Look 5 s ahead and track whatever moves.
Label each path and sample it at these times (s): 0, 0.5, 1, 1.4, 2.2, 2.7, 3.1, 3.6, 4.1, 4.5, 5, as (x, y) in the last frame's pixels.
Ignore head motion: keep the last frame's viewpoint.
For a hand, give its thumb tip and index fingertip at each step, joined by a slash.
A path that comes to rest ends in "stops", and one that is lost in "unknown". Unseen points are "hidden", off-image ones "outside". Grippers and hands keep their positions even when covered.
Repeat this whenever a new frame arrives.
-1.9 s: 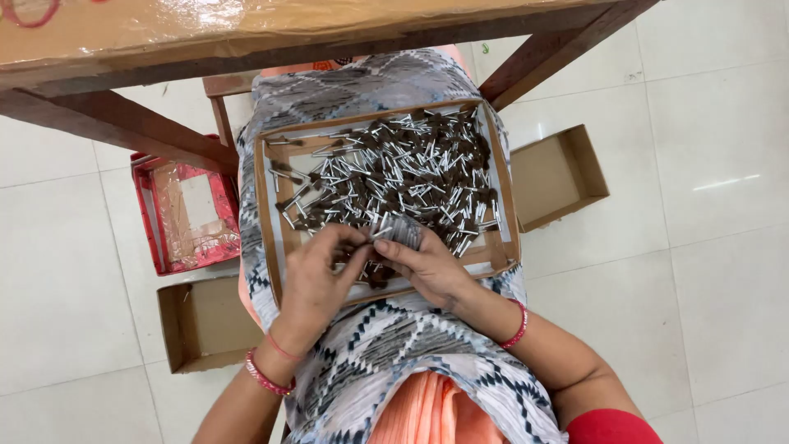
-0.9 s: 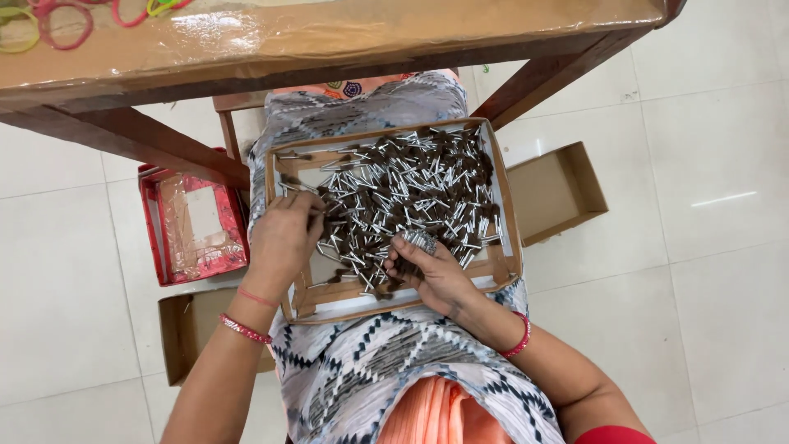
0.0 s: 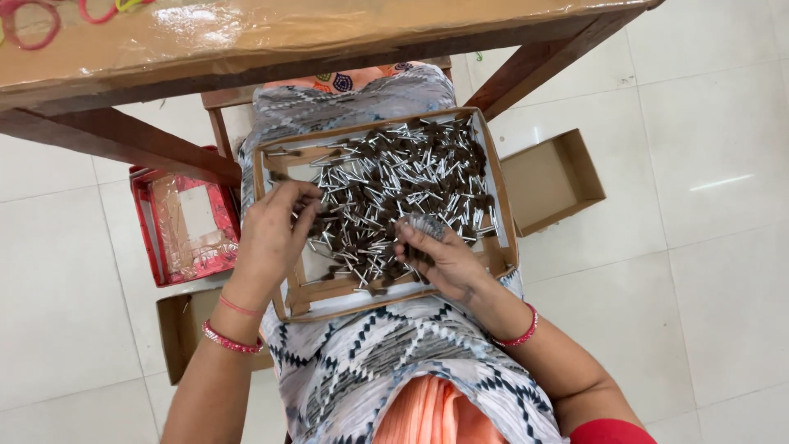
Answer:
bundle of small metal-stemmed brushes: (422, 233) (439, 230) (408, 237) (412, 233) (410, 237) (389, 235) (398, 228) (400, 244) (392, 239) (409, 230) (418, 228)
left hand: (317, 204)/(314, 191) (363, 254)/(360, 237) (387, 255)/(378, 236) (381, 246)/(367, 211) (317, 225)/(315, 214) (361, 252)/(355, 229) (366, 252)/(349, 223) (325, 201)/(312, 202) (364, 248)/(355, 232) (331, 205)/(328, 196) (351, 238)/(333, 221)
right hand: (411, 231)/(400, 228) (430, 219)/(422, 222) (395, 238)/(383, 233) (399, 229)/(386, 226) (394, 235)/(390, 242) (377, 231)/(365, 230) (390, 224)/(376, 225) (387, 242)/(382, 251) (381, 238)/(369, 236) (395, 224)/(385, 228) (412, 217)/(404, 221)

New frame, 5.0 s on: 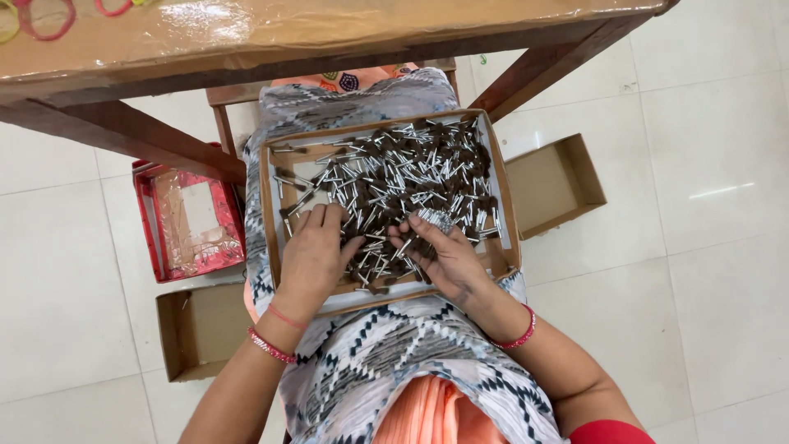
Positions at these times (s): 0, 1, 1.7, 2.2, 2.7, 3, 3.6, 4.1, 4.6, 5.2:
bundle of small metal-stemmed brushes: (425, 231) (419, 225) (413, 246) (406, 240) (417, 236) (407, 233) (406, 236) (422, 228) (416, 234) (408, 247)
left hand: (359, 239)/(342, 222) (385, 256)/(382, 241) (315, 203)/(310, 195) (387, 267)/(390, 253) (354, 223)/(345, 216) (384, 251)/(376, 237) (370, 252)/(380, 242) (400, 252)/(388, 234) (386, 244)/(384, 232) (384, 250)/(383, 237)
right hand: (420, 219)/(411, 224) (411, 223)/(399, 217) (399, 245)/(393, 249) (400, 236)/(389, 241) (405, 237)/(398, 231) (395, 237)/(387, 229) (399, 241)/(388, 233) (420, 214)/(404, 219) (417, 221)/(403, 218) (398, 243)/(382, 241)

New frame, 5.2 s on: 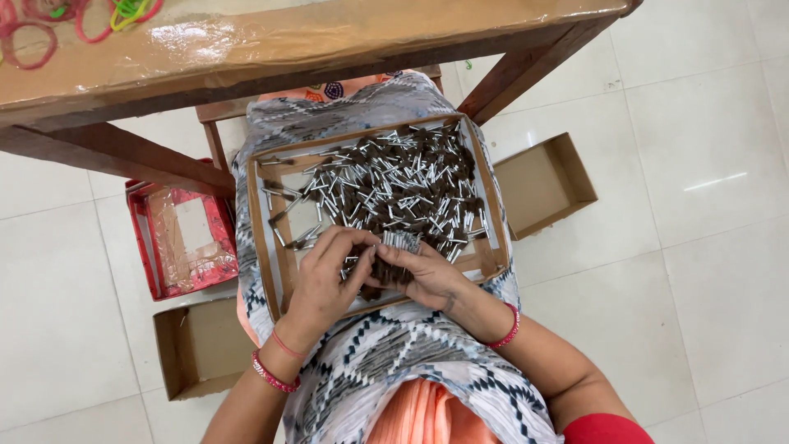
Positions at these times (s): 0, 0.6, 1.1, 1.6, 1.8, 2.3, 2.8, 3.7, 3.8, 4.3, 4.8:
bundle of small metal-stemmed brushes: (397, 250) (394, 261) (397, 254) (401, 234) (408, 235) (397, 240) (401, 235) (401, 236) (403, 234) (412, 228) (408, 229)
left hand: (371, 254)/(369, 241) (351, 231)/(352, 204) (343, 217)/(348, 202) (368, 268)/(388, 245) (382, 272)/(374, 244) (368, 236)/(367, 224) (374, 241)/(369, 219) (357, 233)/(340, 207) (372, 249)/(365, 230) (378, 255)/(373, 240) (381, 261)/(392, 240)
right hand: (387, 247)/(372, 246) (379, 264)/(371, 265) (386, 247)/(379, 251) (392, 235)/(383, 234) (400, 226)/(391, 223) (380, 250)/(374, 240) (384, 248)/(379, 228) (386, 248)/(378, 231) (396, 235)/(382, 223) (408, 221)/(392, 213) (399, 229)/(388, 222)

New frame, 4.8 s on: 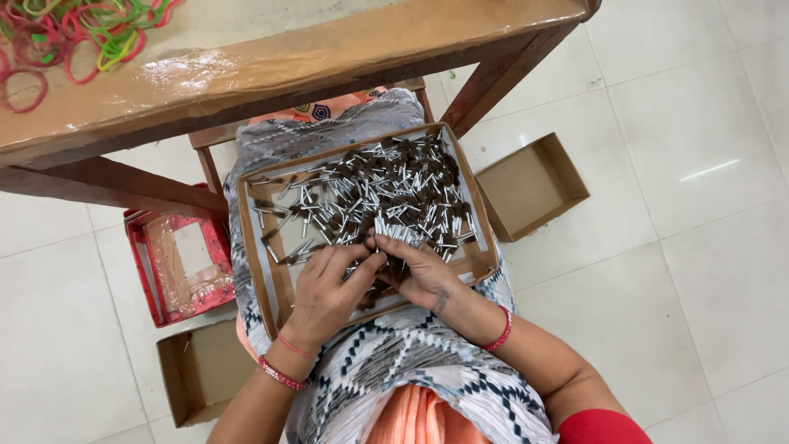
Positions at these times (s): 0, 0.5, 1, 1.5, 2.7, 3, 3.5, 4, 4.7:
bundle of small metal-stemmed brushes: (397, 242) (396, 245) (402, 240) (389, 256) (386, 247) (398, 242) (390, 253) (399, 239) (389, 259)
left hand: (369, 274)/(378, 253) (353, 247)/(347, 235) (370, 261)/(364, 247) (368, 258)/(358, 232) (363, 267)/(351, 253) (303, 229)/(298, 220) (329, 240)/(325, 224) (376, 278)/(362, 261) (384, 293)/(388, 232)
right hand: (387, 241)/(376, 236) (388, 239)/(372, 239) (395, 231)/(379, 235) (374, 265)/(364, 259) (375, 251)/(368, 247) (382, 248)/(380, 235) (380, 246)/(368, 246) (387, 239)/(379, 233) (377, 271)/(371, 256)

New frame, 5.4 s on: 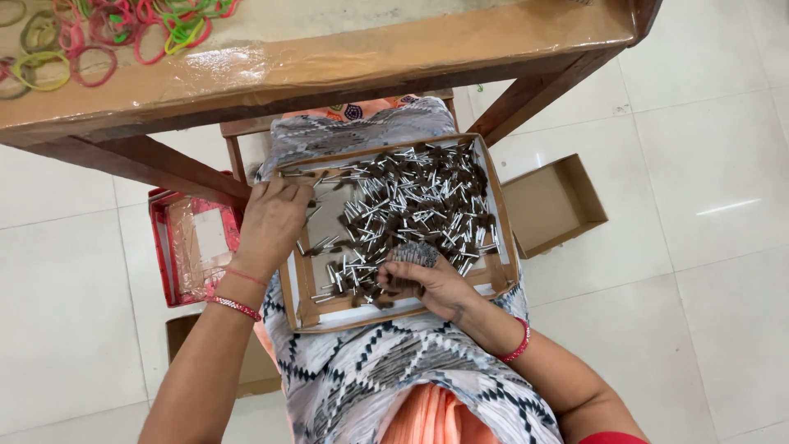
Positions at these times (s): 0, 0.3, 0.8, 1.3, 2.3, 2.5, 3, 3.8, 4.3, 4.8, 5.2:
bundle of small metal-stemmed brushes: (412, 260) (407, 246) (414, 251) (401, 244) (403, 247) (413, 242) (399, 248) (415, 243) (401, 252) (419, 238) (415, 238)
left hand: (296, 208)/(308, 188) (378, 264)/(379, 251) (339, 234)/(341, 223) (349, 254)/(340, 242) (375, 271)/(381, 258) (346, 267)/(336, 263) (373, 271)/(365, 255) (379, 264)/(374, 254) (391, 263)/(382, 219) (402, 273)/(380, 248) (408, 273)/(387, 230)
right hand: (396, 267)/(389, 260) (398, 245)/(389, 240) (400, 255)/(394, 252) (385, 248)/(380, 244) (396, 242)/(385, 243) (400, 244)/(394, 242) (383, 255)/(376, 249) (398, 243)/(390, 234) (385, 262)/(379, 251) (415, 222)/(402, 219) (408, 232)/(395, 231)

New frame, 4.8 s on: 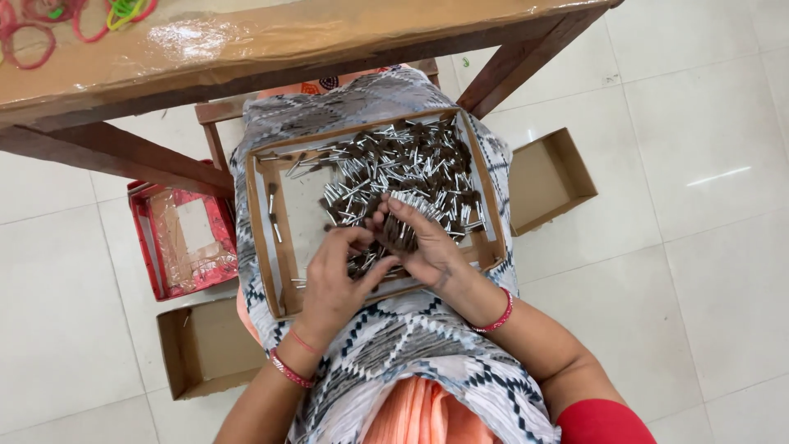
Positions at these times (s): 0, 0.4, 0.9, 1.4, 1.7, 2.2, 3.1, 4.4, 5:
bundle of small metal-stemmed brushes: (404, 220) (401, 220) (405, 236) (437, 229) (403, 231) (417, 229) (414, 230) (411, 235) (423, 234)
left hand: (387, 256)/(363, 231) (393, 256)/(368, 213) (411, 257)/(426, 208) (354, 263)/(348, 253) (380, 252)/(370, 232) (358, 248)/(369, 236) (376, 263)/(366, 251) (378, 245)/(380, 234) (418, 267)/(436, 215)
right hand: (399, 203)/(386, 200) (393, 214)/(380, 214) (391, 231)/(382, 211) (420, 230)/(415, 221) (391, 234)/(388, 222) (404, 233)/(398, 227) (403, 233)/(396, 223) (397, 248)/(391, 230) (403, 243)/(397, 220)

